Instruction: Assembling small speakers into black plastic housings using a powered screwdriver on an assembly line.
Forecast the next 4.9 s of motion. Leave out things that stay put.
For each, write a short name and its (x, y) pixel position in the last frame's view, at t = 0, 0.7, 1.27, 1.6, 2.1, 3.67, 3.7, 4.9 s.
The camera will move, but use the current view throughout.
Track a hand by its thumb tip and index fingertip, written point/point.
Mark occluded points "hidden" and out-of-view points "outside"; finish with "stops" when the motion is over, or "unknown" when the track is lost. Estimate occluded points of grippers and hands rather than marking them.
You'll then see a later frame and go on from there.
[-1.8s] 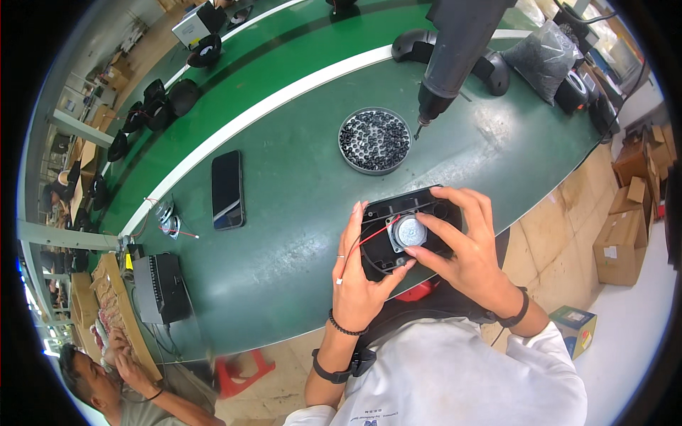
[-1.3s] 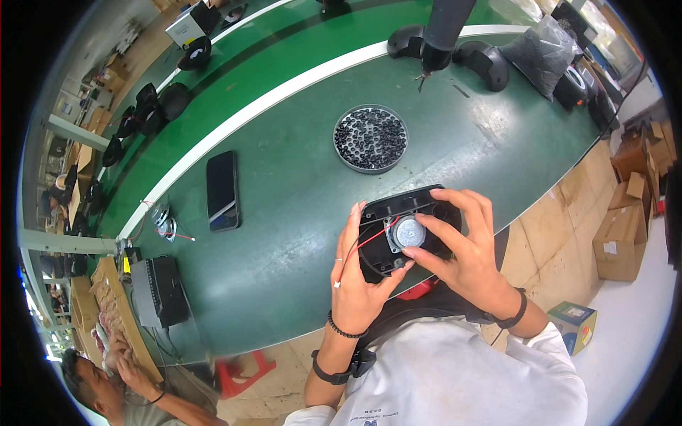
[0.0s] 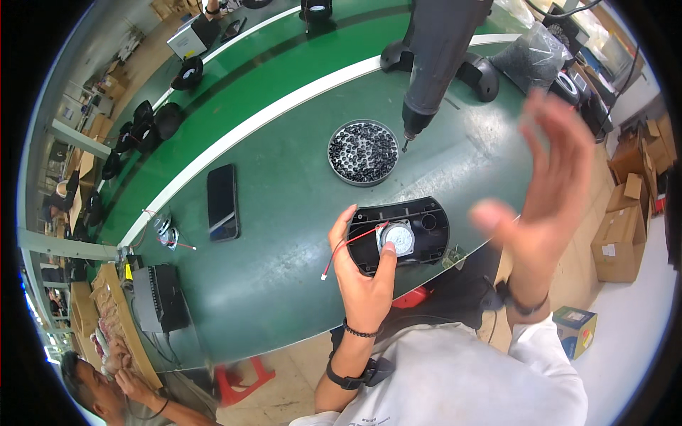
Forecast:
powered screwdriver: (437, 53) (534, 144) (479, 202) (476, 204) (475, 210) (568, 178) (575, 173) (607, 193)
left hand: (387, 244)/(355, 209) (394, 236)/(365, 196) (397, 237)/(368, 196) (398, 237)/(368, 196) (397, 239)/(368, 197) (399, 266)/(351, 218) (401, 277)/(347, 224) (348, 149)/(344, 143)
right hand: (477, 200)/(538, 108) (637, 132)/(579, 37) (501, 200)/(498, 145) (488, 198)/(495, 143) (490, 208)/(498, 150) (640, 197)/(603, 108) (647, 179)/(609, 100) (644, 193)/(622, 143)

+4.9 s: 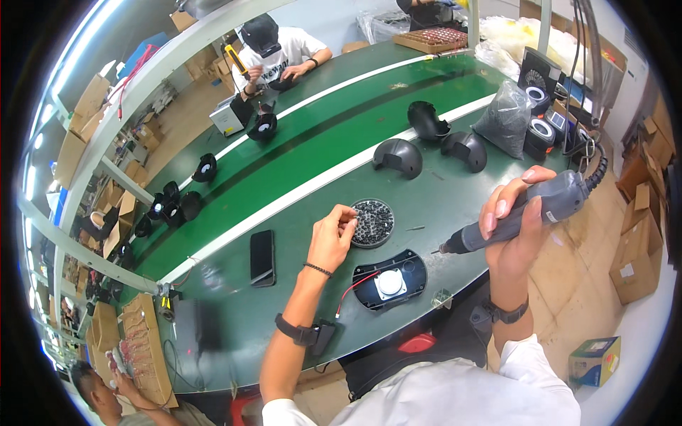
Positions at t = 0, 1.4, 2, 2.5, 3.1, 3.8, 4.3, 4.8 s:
powered screwdriver: (517, 215) (497, 278) (496, 276) (502, 260) (469, 248) (446, 243) (446, 245) (461, 242)
small black screw: hidden (395, 305) (394, 308) (399, 289) (390, 265) hidden hidden hidden
left hand: (356, 221)/(353, 216) (386, 311)/(383, 305) (388, 318)/(376, 298) (399, 313)/(396, 284) (391, 308)/(397, 279) (395, 309)/(404, 281) stops
right hand: (541, 202)/(529, 174) (585, 259)/(561, 227) (583, 252)/(557, 221) (580, 247)/(546, 207) (505, 252)/(491, 219) (472, 256)/(464, 222) (474, 254)/(470, 222) (501, 246)/(493, 212)

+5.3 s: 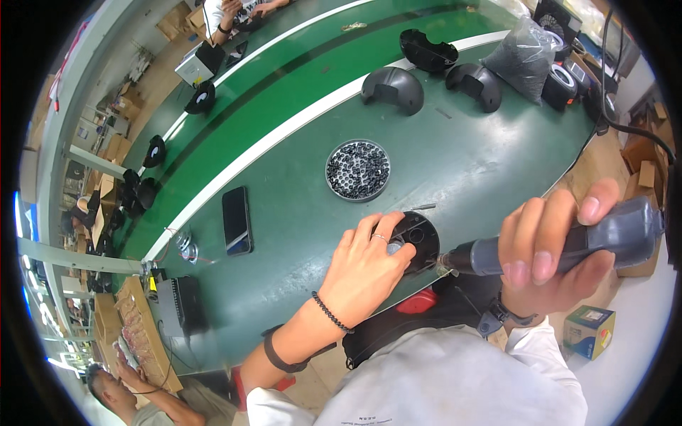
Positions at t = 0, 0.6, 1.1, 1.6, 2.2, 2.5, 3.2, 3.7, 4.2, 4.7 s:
powered screwdriver: (554, 246) (565, 255) (561, 289) (557, 301) (553, 300) (551, 297) (550, 278) (524, 238) (481, 222) (465, 223)
black housing with speaker: (400, 244) (391, 244) (387, 252) (387, 252) (387, 252) (387, 252) (387, 246) (391, 238) stops
small black screw: hidden hidden (382, 287) (399, 302) (403, 300) (405, 300) (412, 287) hidden hidden hidden
left hand: (401, 264)/(405, 253) (401, 256)/(402, 247) (383, 294)/(367, 278) (396, 304)/(377, 289) (401, 304)/(379, 290) (401, 306)/(380, 289) (405, 290)/(396, 248) (393, 274)/(403, 244) stops
right hand: (607, 268)/(588, 204) (622, 262)/(586, 200) (657, 285)/(654, 231) (653, 299)/(649, 241) (648, 302)/(645, 243) (651, 298)/(644, 242) (647, 284)/(638, 222) (611, 266)/(593, 196) (545, 251)/(530, 192) (515, 248)/(501, 194)

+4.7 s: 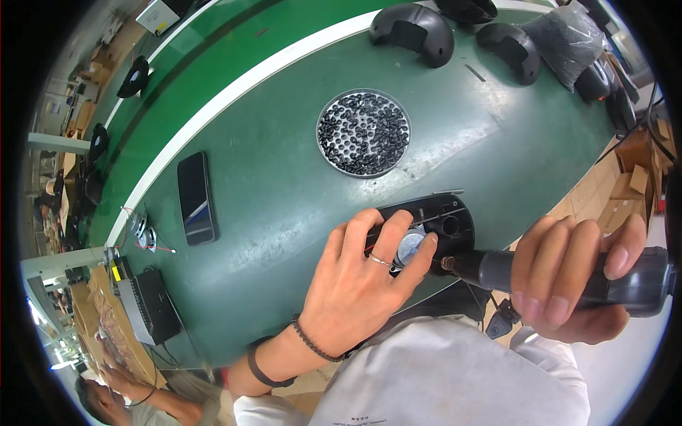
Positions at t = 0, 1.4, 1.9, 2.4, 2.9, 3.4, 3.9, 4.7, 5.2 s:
powered screwdriver: (559, 277) (659, 131) (597, 66) (621, 87) (609, 95) (644, 109) (640, 92) (617, 75) (594, 72)
black housing with speaker: (417, 239) (351, 243) (188, 36) (174, 50) stops
curved black plastic shell: (411, 32) (411, 32) (411, 32) (426, 39) outside stops
curved black plastic shell: (466, 9) (466, 9) (466, 9) (466, 9) (467, 12) outside stops
curved black plastic shell: (510, 49) (510, 49) (510, 49) (510, 49) (510, 49) (517, 57) outside outside outside
left hand: (397, 280)/(428, 244) (359, 279)/(358, 227) (197, 32)/(184, 41) (429, 67)/(444, 9) (446, 31)/(465, 4) (505, 86)/(527, 40) outside outside (423, 14)/outside

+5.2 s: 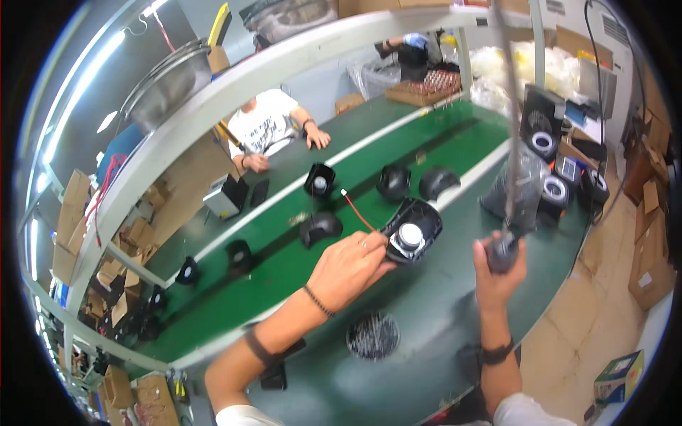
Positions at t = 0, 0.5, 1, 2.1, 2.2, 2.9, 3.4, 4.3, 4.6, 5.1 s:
powered screwdriver: (503, 251) (422, 266) stops
black housing with speaker: (410, 231) (401, 407) (396, 414) (398, 408) (398, 408) (400, 408) (401, 406) (403, 405) (404, 404) (401, 416)
left hand: (390, 269)/(377, 260) (373, 423)/(367, 418) outside/(358, 409) (410, 425)/(376, 387) (410, 425)/(375, 387) outside/(377, 388) outside/(375, 388) outside/(376, 388) outside/(376, 388) outside/(341, 401)
right hand: (476, 247)/(498, 235) (418, 405)/(421, 386) (409, 416)/(412, 399) (412, 412)/(415, 395) (412, 412)/(415, 395) (414, 412)/(416, 396) (413, 413)/(415, 397) (413, 412)/(416, 397) (413, 413)/(417, 396) (425, 351)/(472, 291)

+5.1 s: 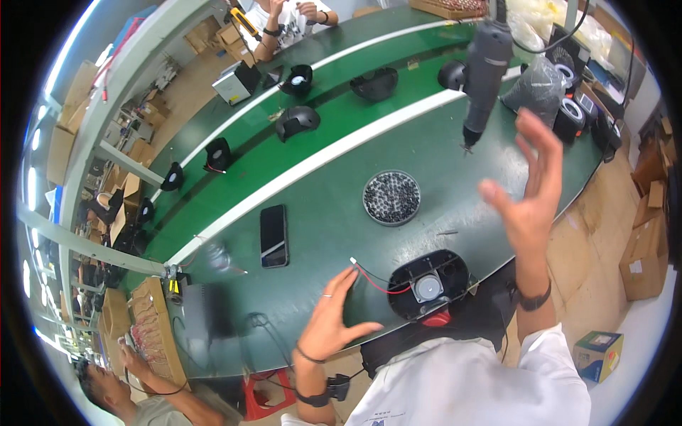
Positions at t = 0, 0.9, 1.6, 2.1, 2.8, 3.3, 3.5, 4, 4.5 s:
powered screwdriver: (485, 83) (508, 122) (546, 154) (544, 192) (550, 198) (553, 214) (555, 209) (557, 211) (559, 217)
small black screw: hidden hidden (379, 205) (389, 227) (391, 228) (391, 230) (391, 232) (394, 233) hidden
left hand: (379, 322)/(357, 272) (393, 184)/(392, 180) (374, 205)/(373, 194) (378, 228)/(378, 215) (381, 230)/(379, 215) (384, 234)/(381, 218) (385, 237)/(379, 218) (386, 238)/(376, 208) (309, 225)/(316, 211)
right hand: (473, 183)/(519, 124) (472, 122)/(474, 119) (529, 129)/(528, 119) (545, 158)/(539, 140) (562, 164)/(553, 151) (578, 180)/(559, 166) (577, 178)/(559, 163) (580, 177)/(559, 165) (585, 175)/(567, 166)

